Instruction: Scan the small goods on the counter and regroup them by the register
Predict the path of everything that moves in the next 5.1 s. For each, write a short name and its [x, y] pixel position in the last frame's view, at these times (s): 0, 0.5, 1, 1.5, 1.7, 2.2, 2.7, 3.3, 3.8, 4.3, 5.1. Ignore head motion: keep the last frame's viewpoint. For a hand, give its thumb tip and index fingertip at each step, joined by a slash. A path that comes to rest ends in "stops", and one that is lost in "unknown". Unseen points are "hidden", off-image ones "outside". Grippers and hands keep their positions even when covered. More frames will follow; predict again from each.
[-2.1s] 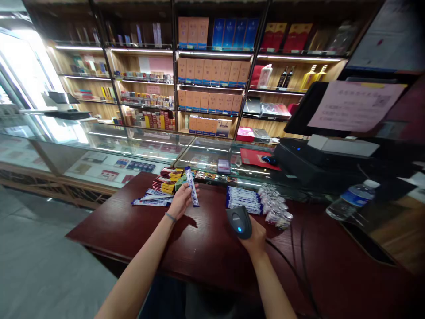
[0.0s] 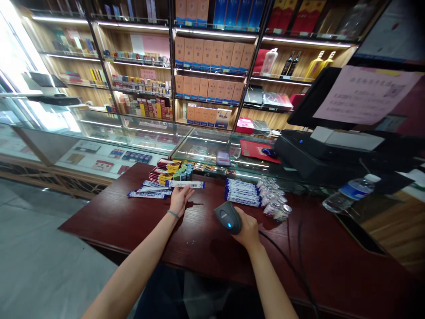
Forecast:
dark gray barcode scanner: [228, 218] [229, 219] [253, 217] [290, 230] [291, 231] [288, 232] [287, 231] [277, 226] [238, 215] [234, 220] [238, 219]
blue and white candy stick pack: [186, 184] [186, 184] [196, 184] [230, 194] [241, 204] [246, 203] stops
blue and white candy stick pack: [153, 190] [153, 190] [153, 190] [153, 190] [153, 190] [153, 190] [153, 190] [153, 190] [153, 190] [153, 190] [197, 179]
left hand: [190, 185]/[186, 185] [189, 185]/[186, 184] [196, 186]/[197, 181] [225, 201]/[228, 193] [235, 206]/[239, 201] [238, 203]/[244, 200] [241, 203]/[245, 199] [234, 201]/[236, 196] [162, 191]/[164, 185] [147, 194]/[152, 190] [199, 186]/[200, 182]
right hand: [232, 222]/[232, 208] [232, 223]/[232, 209] [251, 221]/[256, 207] [286, 231]/[296, 221] [286, 231]/[300, 222] [284, 231]/[295, 222] [282, 231]/[293, 221] [275, 228]/[281, 216] [240, 217]/[241, 206] [237, 221]/[236, 211] [241, 221]/[241, 210]

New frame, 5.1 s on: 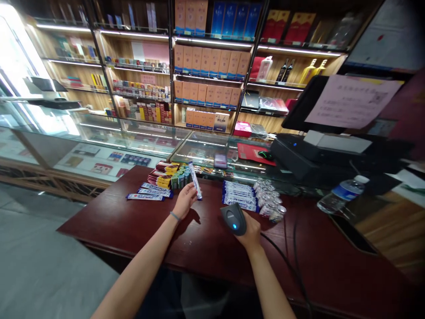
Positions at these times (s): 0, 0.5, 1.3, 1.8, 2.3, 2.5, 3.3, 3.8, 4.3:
dark gray barcode scanner: [234, 219] [234, 219] [230, 219] [261, 219] [280, 226] [280, 227] [281, 228] [279, 227] [276, 226]
blue and white candy stick pack: [195, 181] [200, 184] [200, 185] [212, 191] [243, 207] [244, 207] [244, 200] stops
left hand: [196, 187]/[198, 184] [196, 193]/[196, 186] [194, 192]/[193, 191] [202, 196]/[205, 189] [231, 206]/[236, 204] [233, 206]/[236, 204] [232, 199]/[235, 197] stops
right hand: [236, 221]/[237, 210] [235, 220]/[236, 210] [231, 222]/[233, 210] [258, 223]/[266, 211] [277, 228]/[286, 216] [277, 229]/[285, 218] [279, 229]/[287, 218] [278, 229]/[285, 218] [274, 228]/[280, 217]

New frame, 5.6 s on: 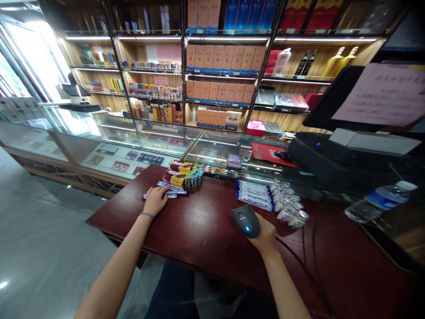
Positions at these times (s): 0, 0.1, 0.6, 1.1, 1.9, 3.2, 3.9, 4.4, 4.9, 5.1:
dark gray barcode scanner: [246, 221] [247, 222] [250, 220] [247, 220] [284, 222] [306, 233] [282, 225] [250, 223] stops
blue and white candy stick pack: [167, 192] [172, 192] [199, 180] [221, 185] [224, 182] [263, 208] [257, 207] stops
blue and white candy stick pack: [145, 197] [145, 197] [145, 197] [145, 197] [145, 197] [145, 197] [145, 197] [164, 194] [168, 195] [171, 194]
left hand: [166, 195]/[170, 190] [166, 194]/[171, 191] [192, 187]/[193, 183] [214, 191]/[215, 189] [219, 189]/[218, 187] [252, 208]/[257, 208] [224, 200]/[226, 197] [163, 198]/[166, 191] [161, 198]/[162, 196] [165, 198]/[167, 197]
right hand: [248, 224]/[250, 212] [249, 223]/[250, 212] [251, 223]/[254, 212] [248, 224]/[251, 213] [279, 226]/[289, 214] [303, 235]/[312, 224] [280, 229]/[286, 218] [252, 225]/[253, 215] stops

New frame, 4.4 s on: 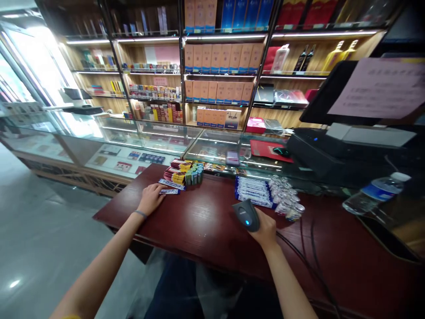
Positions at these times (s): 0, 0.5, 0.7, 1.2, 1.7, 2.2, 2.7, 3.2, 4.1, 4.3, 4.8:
dark gray barcode scanner: [247, 215] [247, 218] [247, 218] [250, 217] [243, 220] [257, 219] [303, 229] [304, 233] [301, 230] [300, 229] [275, 218]
blue and white candy stick pack: [165, 191] [169, 192] [172, 191] [213, 183] [214, 185] [218, 183] [257, 206] [262, 203] [262, 201] [263, 202] [256, 201]
left hand: [165, 194]/[167, 188] [163, 194]/[164, 192] [167, 194]/[168, 194] [212, 189]/[211, 188] [212, 191]/[211, 190] [214, 189]/[215, 187] [243, 204]/[250, 201] [250, 202]/[254, 200] [251, 199]/[254, 197] [251, 199]/[254, 197] [215, 192]/[217, 190]
right hand: [249, 217]/[249, 208] [249, 221]/[249, 210] [249, 221]/[249, 211] [252, 220]/[254, 209] [246, 224]/[246, 213] [261, 222]/[262, 209] [301, 232]/[310, 221] [303, 234]/[311, 223] [301, 233]/[308, 221] [300, 232]/[307, 220] [275, 220]/[280, 210]

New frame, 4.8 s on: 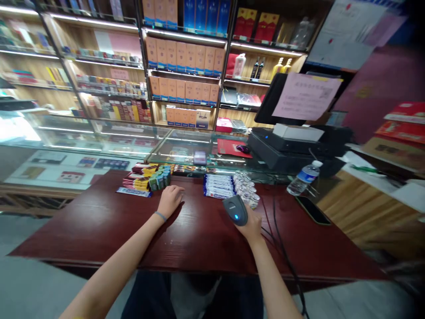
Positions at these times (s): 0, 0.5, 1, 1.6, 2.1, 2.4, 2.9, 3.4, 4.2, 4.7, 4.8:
dark gray barcode scanner: [235, 211] [208, 211] [210, 213] [211, 213] [208, 213] [211, 213] [247, 215] [256, 217] [253, 217] [231, 214] [225, 212]
blue and white candy stick pack: [133, 192] [136, 192] [140, 196] [167, 187] [180, 184] [180, 184] [206, 188] [225, 199] [225, 200] [216, 201] [216, 201]
left hand: [182, 194]/[184, 191] [126, 197]/[130, 190] [132, 198]/[134, 194] [162, 192]/[165, 191] [177, 193]/[179, 189] [176, 192]/[178, 187] [197, 196]/[200, 186] [214, 198]/[220, 196] [215, 199]/[219, 195] [169, 185]/[172, 180] [159, 184]/[160, 178]
right hand: [235, 213]/[238, 203] [210, 213]/[210, 203] [213, 215]/[212, 205] [212, 215]/[214, 204] [211, 215]/[212, 207] [213, 215]/[215, 204] [245, 217]/[252, 205] [254, 218]/[260, 209] [253, 219]/[257, 209] [231, 217]/[233, 206] [224, 215]/[227, 204]

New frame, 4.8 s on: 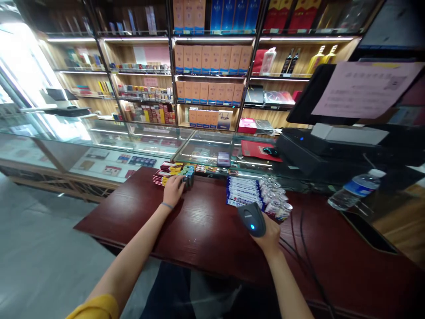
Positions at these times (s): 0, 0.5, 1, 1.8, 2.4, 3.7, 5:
dark gray barcode scanner: [252, 219] [246, 220] [244, 223] [235, 228] [233, 230] [314, 249] [243, 216]
small green candy tube: [178, 182] [177, 181] [193, 183] [198, 192] [199, 192] [281, 212] [272, 209]
left hand: [184, 183]/[186, 177] [178, 183]/[177, 179] [190, 178]/[192, 173] [196, 186]/[200, 183] [198, 187]/[200, 182] [278, 217]/[274, 207] [186, 185]/[184, 175]
right hand: [251, 222]/[255, 210] [247, 222]/[248, 211] [247, 223]/[247, 213] [241, 227]/[239, 218] [238, 230]/[236, 220] [312, 252]/[321, 236] [244, 219]/[245, 206]

